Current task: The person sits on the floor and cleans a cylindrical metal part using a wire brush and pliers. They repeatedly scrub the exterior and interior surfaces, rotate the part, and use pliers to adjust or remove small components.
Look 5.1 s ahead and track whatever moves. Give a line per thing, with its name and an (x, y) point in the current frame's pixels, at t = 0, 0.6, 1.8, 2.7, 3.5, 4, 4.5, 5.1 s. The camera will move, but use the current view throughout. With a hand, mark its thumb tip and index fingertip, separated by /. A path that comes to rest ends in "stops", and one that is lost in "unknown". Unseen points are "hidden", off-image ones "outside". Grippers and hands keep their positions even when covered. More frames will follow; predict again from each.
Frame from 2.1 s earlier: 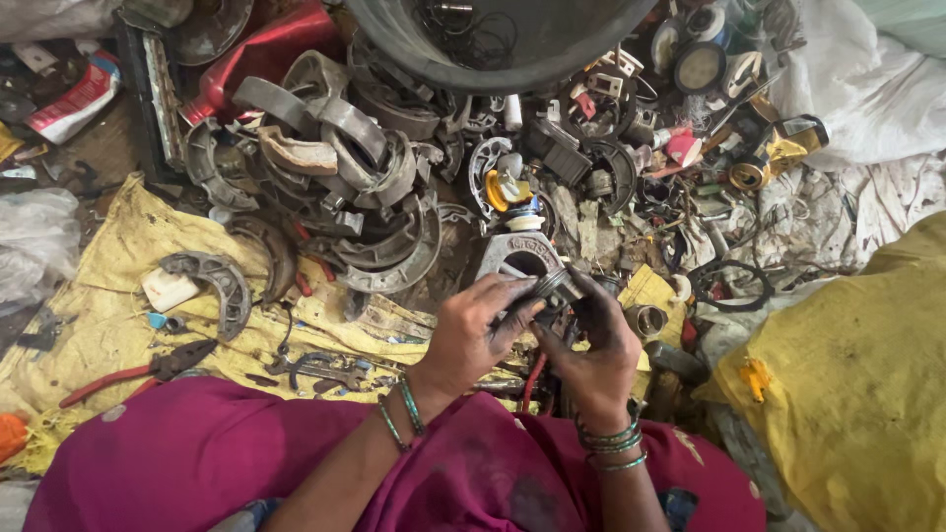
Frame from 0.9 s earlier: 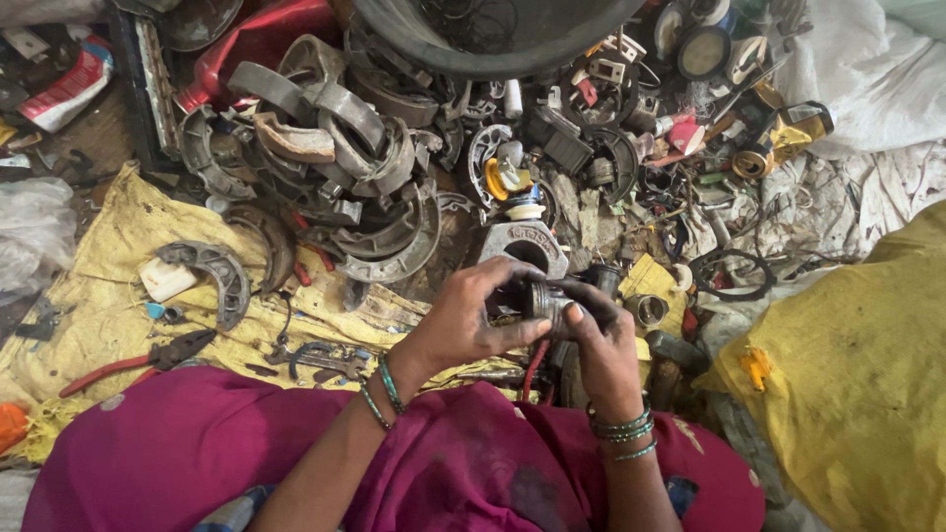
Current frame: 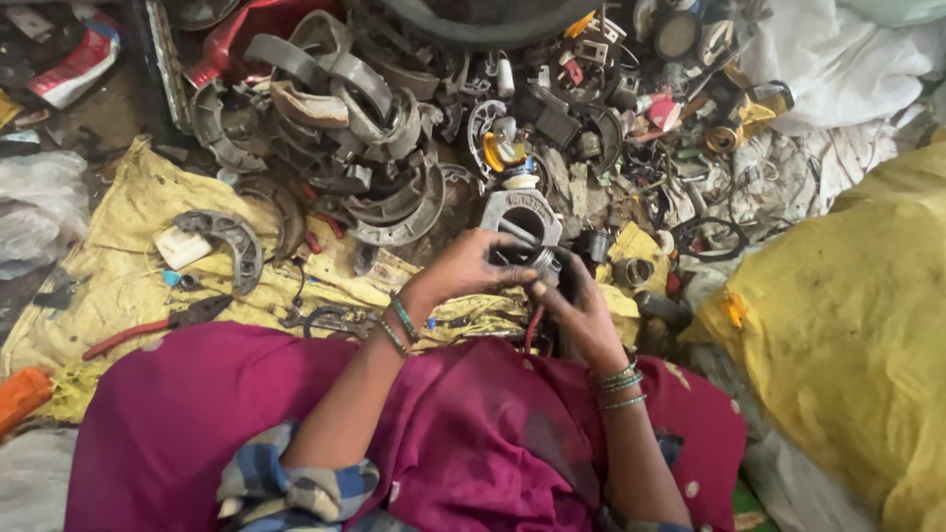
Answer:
grooved metal piston: (544, 267) (564, 279) (550, 283) (556, 264) (563, 277) (558, 285) (554, 289) (549, 279)
left hand: (530, 279)/(528, 253) (522, 276)/(512, 251) (505, 253)/(495, 237) (526, 278)/(526, 221) (559, 301)/(569, 242) (552, 304)/(557, 248) (549, 307)/(550, 260) (553, 293)/(539, 254)
right hand: (538, 287)/(549, 252) (591, 269)/(556, 272) (539, 291)/(571, 254) (548, 283)/(574, 245) (590, 259)/(561, 255) (580, 262)/(553, 265) (573, 266)/(552, 276) (572, 265)/(548, 275)

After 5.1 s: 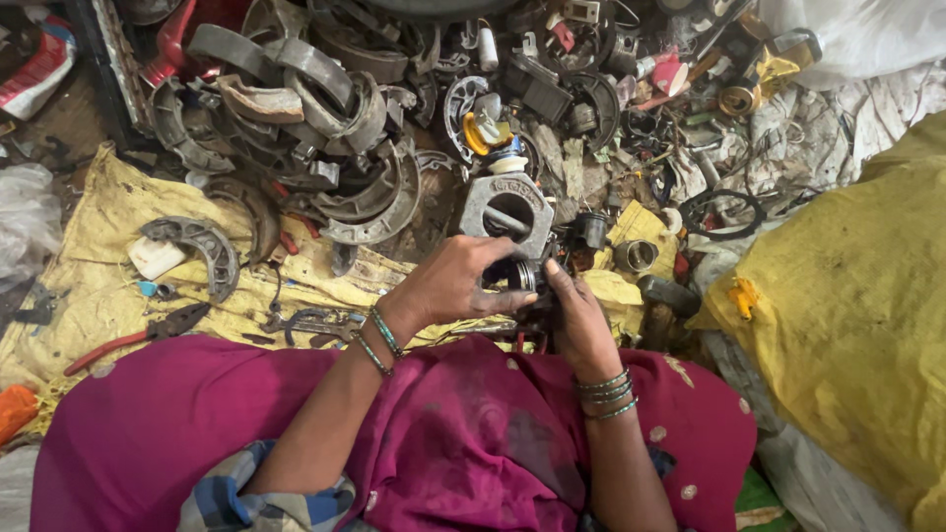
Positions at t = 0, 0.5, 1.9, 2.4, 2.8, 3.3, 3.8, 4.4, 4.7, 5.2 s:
grooved metal piston: (529, 282) (537, 288) (552, 315) (547, 317) (548, 312) (553, 322) (554, 321) (553, 295) stops
left hand: (529, 303)/(516, 256) (529, 304)/(537, 254) (528, 318)/(549, 285) (526, 324)/(541, 289) (529, 297)/(541, 282) (529, 321)/(528, 295) (535, 317)/(540, 296) (538, 307)/(534, 275) (538, 304)/(543, 264) (532, 310)/(542, 268)
right hand: (556, 265)/(531, 275) (551, 268)/(535, 286) (559, 283)/(544, 301) (557, 292)/(547, 307) (566, 278)/(551, 293) (557, 288)/(549, 303) (555, 285)/(548, 313) (562, 273)/(556, 287) (567, 276)/(552, 279) (557, 293)/(548, 280)

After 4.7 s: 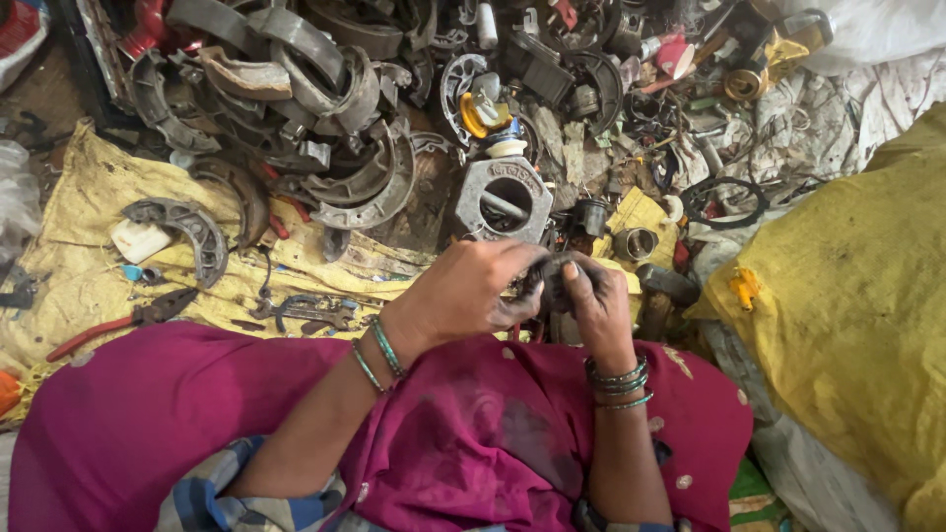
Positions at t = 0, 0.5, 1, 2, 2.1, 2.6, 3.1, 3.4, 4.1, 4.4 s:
grooved metal piston: (554, 284) (552, 287) (556, 284) (551, 278) (550, 277) (552, 234) (619, 235) (604, 232) (552, 263) (550, 264)
left hand: (538, 295)/(544, 254) (531, 303)/(543, 258) (518, 286)/(547, 254) (542, 263)/(524, 251) (537, 263)/(522, 252) (524, 253)/(521, 250) (519, 233)/(516, 215) outside (551, 293)/(545, 223) (545, 288)/(542, 237)
right hand: (568, 266)/(552, 269) (558, 284)/(549, 270) (595, 266)/(570, 264) (577, 250)/(553, 258) (575, 245)/(549, 257) (562, 252)/(563, 223) (622, 241)/(637, 218) (611, 237)/(610, 218) (581, 250)/(560, 244) (568, 257)/(556, 252)

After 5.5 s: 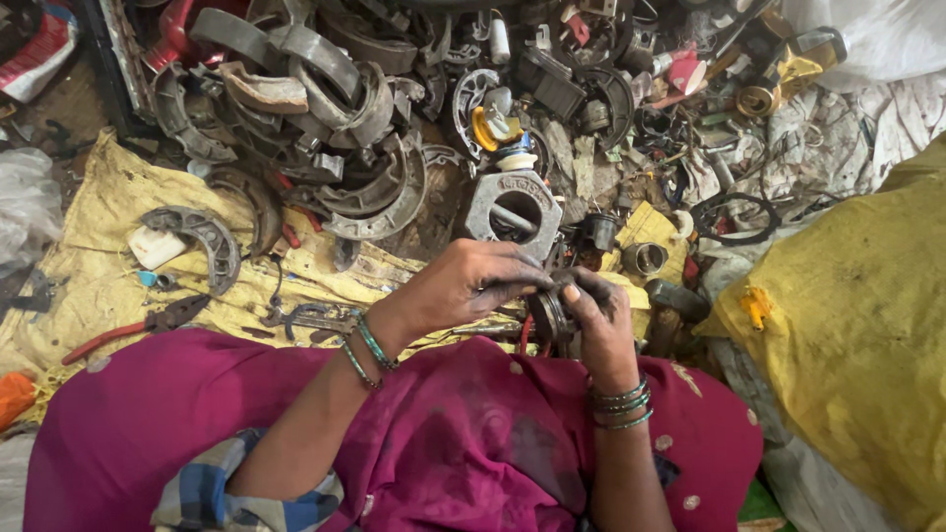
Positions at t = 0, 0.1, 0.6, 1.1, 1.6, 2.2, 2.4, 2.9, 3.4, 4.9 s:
grooved metal piston: (554, 310) (555, 315) (566, 330) (571, 339) (617, 300) (567, 278) (563, 278) (570, 282) (555, 259) (455, 241)
left hand: (528, 294)/(547, 278) (526, 301)/(540, 286) (547, 320)/(545, 297) (539, 342)/(551, 307) (571, 334)/(580, 281) (557, 307)/(557, 248) (554, 309)/(550, 250) (562, 328)/(566, 241) (551, 295)/(552, 233) (482, 259)/(467, 217)
right hand: (570, 291)/(559, 280) (569, 296)/(552, 290) (576, 297)/(555, 299) (575, 309)/(559, 316) (652, 266)/(624, 265) (582, 276)/(575, 254) (576, 284)/(568, 260) (602, 270)/(589, 254) (653, 245)/(643, 244) (551, 291)/(553, 262)

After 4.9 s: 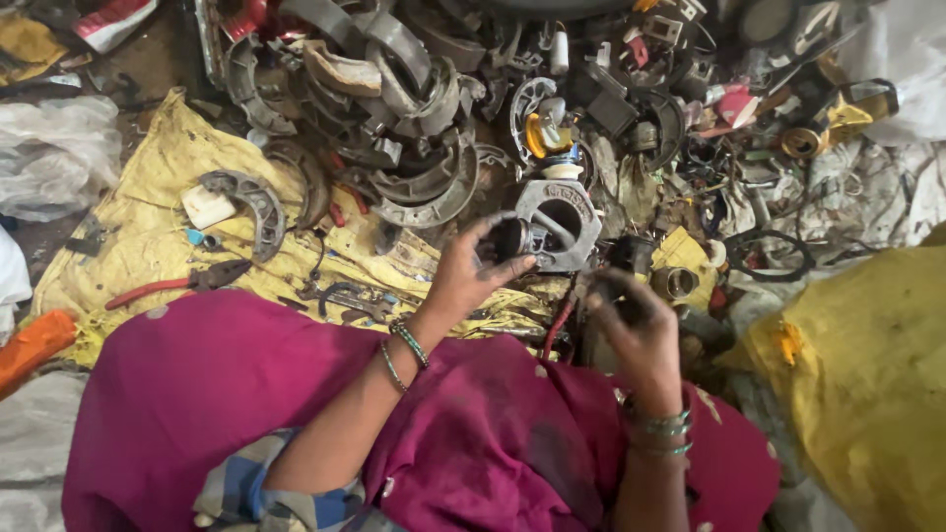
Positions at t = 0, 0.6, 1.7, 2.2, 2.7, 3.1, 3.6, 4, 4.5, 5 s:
grooved metal piston: (506, 242) (513, 243) (513, 246) (514, 252) (541, 280) (548, 273) (549, 280) (555, 287) (575, 303) (579, 318)
black-handled screwdriver: (609, 296) (569, 297) (568, 296) (565, 295) (619, 270) hidden hidden hidden hidden hidden
left hand: (530, 262)/(519, 221) (530, 268)/(517, 221) (536, 271)/(514, 220) (540, 274)/(516, 223) (563, 310)/(549, 259) (564, 300)/(544, 244) (564, 303)/(545, 250) (568, 310)/(553, 254) (555, 294)/(562, 276) (554, 329)/(559, 299)
right hand: (594, 301)/(598, 273) (565, 312)/(573, 288) (565, 307)/(576, 283) (560, 306)/(574, 286) (617, 289)/(630, 269) (594, 306)/(616, 281) (577, 294)/(578, 276) (580, 293)/(579, 276) (593, 312)/(590, 287) (610, 311)/(592, 295)

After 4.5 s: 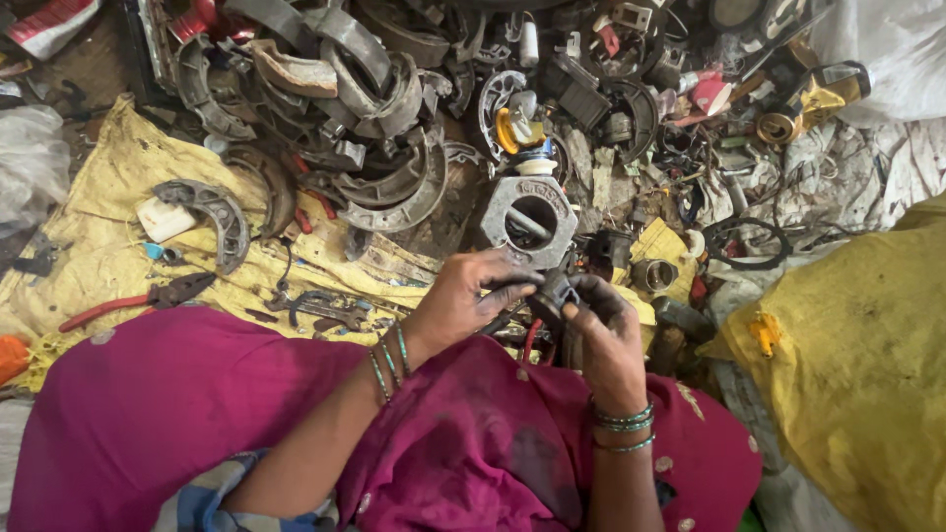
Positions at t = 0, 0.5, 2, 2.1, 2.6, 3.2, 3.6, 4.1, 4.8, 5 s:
grooved metal piston: (553, 300) (557, 315) (548, 320) (551, 319) (546, 320) (560, 319) (555, 325) (557, 320) (556, 313) (552, 312)
left hand: (531, 293)/(538, 274) (532, 328)/(535, 297) (528, 324)/(528, 294) (531, 320)/(538, 294) (522, 318)/(537, 305) (535, 325)/(541, 300) (522, 336)/(527, 313) (533, 334)/(536, 312) (538, 337)/(538, 303) (536, 334)/(537, 304)
right hand: (571, 308)/(569, 283) (588, 307)/(571, 291) (573, 316)/(553, 293) (579, 314)/(562, 290) (565, 321)/(553, 301) (573, 322)/(555, 298) (560, 333)/(545, 312) (566, 329)/(553, 299) (573, 316)/(560, 295) (569, 308)/(558, 290)

